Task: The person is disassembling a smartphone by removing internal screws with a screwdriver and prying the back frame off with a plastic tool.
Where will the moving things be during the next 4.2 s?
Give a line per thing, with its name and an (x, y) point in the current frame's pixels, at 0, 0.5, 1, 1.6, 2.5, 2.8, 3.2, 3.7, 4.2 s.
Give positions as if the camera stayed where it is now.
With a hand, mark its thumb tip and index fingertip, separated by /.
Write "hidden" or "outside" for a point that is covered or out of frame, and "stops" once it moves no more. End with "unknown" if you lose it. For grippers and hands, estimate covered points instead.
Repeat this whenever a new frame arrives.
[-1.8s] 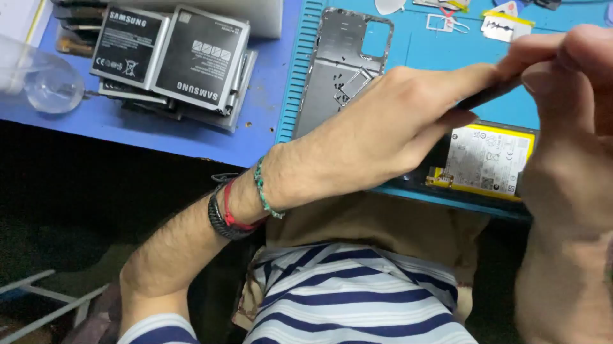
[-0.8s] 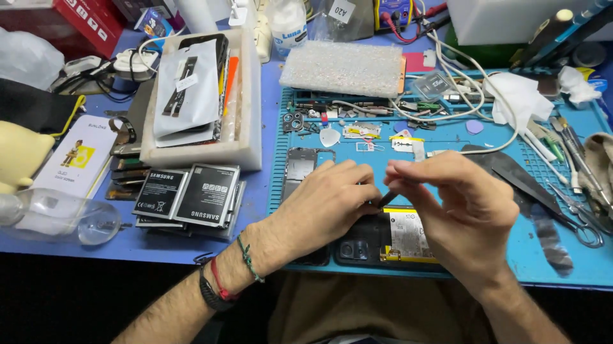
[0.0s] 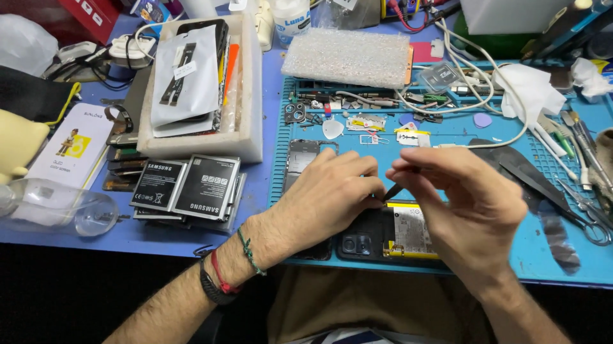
black precision screwdriver: (397, 187) (456, 184) (448, 190) (424, 184) (388, 179) (396, 181) (382, 178) (400, 177) (389, 176)
left hand: (379, 202)/(376, 200) (381, 182)/(376, 196) (290, 159)/(304, 168) (334, 213)/(320, 204) (385, 196)/(375, 187) (381, 193)/(391, 172) (385, 197)/(366, 172) (389, 206)/(363, 185) (371, 200)/(367, 196)
right hand: (398, 176)/(408, 156) (471, 165)/(498, 148) (477, 172)/(470, 154) (443, 172)/(442, 167) (413, 174)/(400, 152) (419, 163)/(410, 169) (408, 170)/(398, 146) (413, 159)/(428, 146) (418, 165)/(405, 139)

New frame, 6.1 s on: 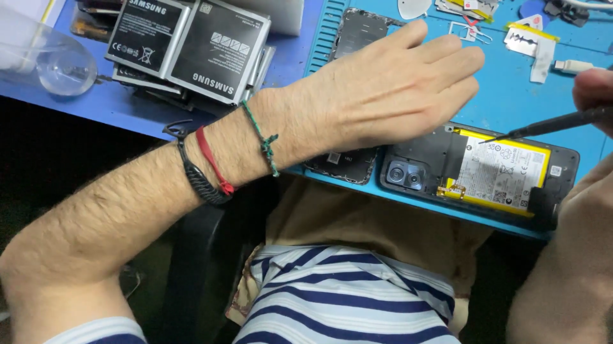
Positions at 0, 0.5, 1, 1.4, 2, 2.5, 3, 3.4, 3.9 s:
black precision screwdriver: hidden hidden (529, 135) (488, 112) (475, 112) (475, 114) (475, 108) (480, 97) (494, 112)
left hand: (453, 79)/(439, 94) (359, 19)/(366, 45) (381, 86)/(374, 82) (364, 81)/(362, 114) (459, 130)/(453, 111) (463, 136)/(432, 125) (450, 133)/(468, 102) (411, 122)/(405, 113) (403, 103)/(393, 133)

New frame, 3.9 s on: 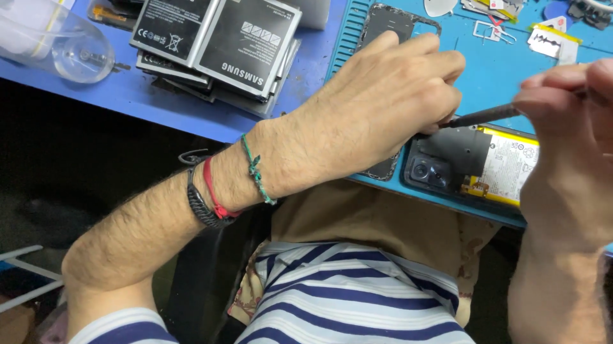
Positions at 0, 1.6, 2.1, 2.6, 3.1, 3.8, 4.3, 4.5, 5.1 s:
black precision screwdriver: (512, 110) (543, 120) (532, 127) (498, 137) (476, 142) (480, 141) (476, 140) (486, 140) (485, 135)
left hand: (422, 99)/(411, 128) (361, 37)/(385, 51) (399, 59)/(408, 75) (379, 89)/(391, 107) (431, 143)/(472, 130) (459, 156)/(472, 129) (458, 171)/(470, 103) (416, 149)/(427, 115) (396, 116)/(391, 148)
right hand: (538, 84)/(568, 80) outside/(568, 91) (593, 115)/(565, 107) (549, 133)/(538, 120) (524, 158)/(530, 125) (512, 131)/(555, 117) (523, 129)/(545, 112) (504, 160)/(564, 105) (543, 144)/(552, 94)

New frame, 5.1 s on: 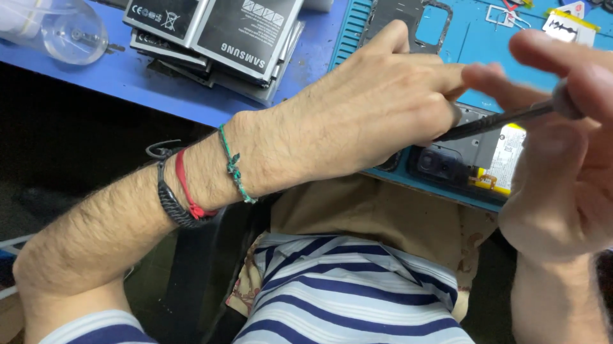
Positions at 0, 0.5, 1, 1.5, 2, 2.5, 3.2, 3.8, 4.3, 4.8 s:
black precision screwdriver: (503, 120) (504, 128) (550, 123) (548, 121) (552, 122) (547, 132) (501, 154) (490, 146) (476, 152) (478, 140)
left hand: (405, 103)/(399, 135) (403, 101)/(404, 134) (454, 103)/(420, 136) (465, 117)/(431, 121) (390, 6)/(391, 37) unknown
right hand: (565, 131)/(581, 75) (529, 109)/(590, 82) (612, 111)/(572, 96) outside/(579, 85) outside/(577, 89) outside/(577, 106) (561, 143)/(539, 148) (523, 147)/(501, 110) (516, 139)/(501, 117) (541, 123)/(513, 96)

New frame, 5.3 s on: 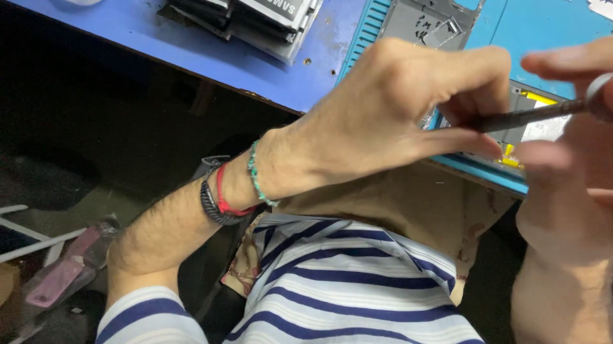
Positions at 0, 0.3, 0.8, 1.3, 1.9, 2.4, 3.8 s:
black precision screwdriver: (525, 117) (530, 118) (531, 131) (536, 123) (577, 121) (566, 144) (562, 150)
left hand: (507, 154)/(486, 118) (437, 120)/(456, 97) (439, 94)/(419, 124) (442, 111)/(428, 131) (409, 111)/(411, 140) (470, 104)/(431, 141) outside
right hand: (577, 141)/(580, 98) (606, 123)/(553, 71) (588, 126)/(553, 105) (610, 127)/(535, 70) outside/(580, 111) outside/(588, 121) outside/(586, 137)

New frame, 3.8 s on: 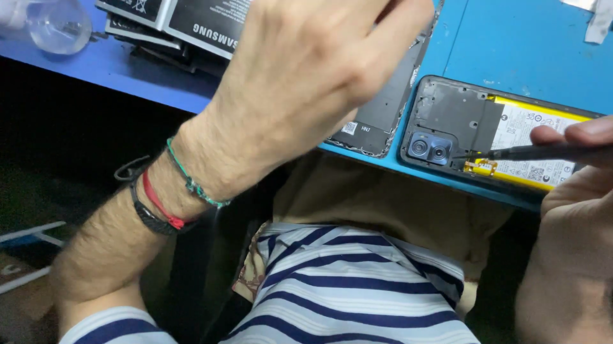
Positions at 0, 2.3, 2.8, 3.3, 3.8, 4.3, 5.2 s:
black precision screwdriver: (544, 152) hidden (538, 84) (489, 6) hidden hidden hidden
left hand: outside/(393, 11) (371, 42)/(350, 94) (363, 68)/(350, 117) (451, 65)/outside (499, 64)/(487, 26) (470, 46)/(468, 35) (436, 68)/(447, 61)

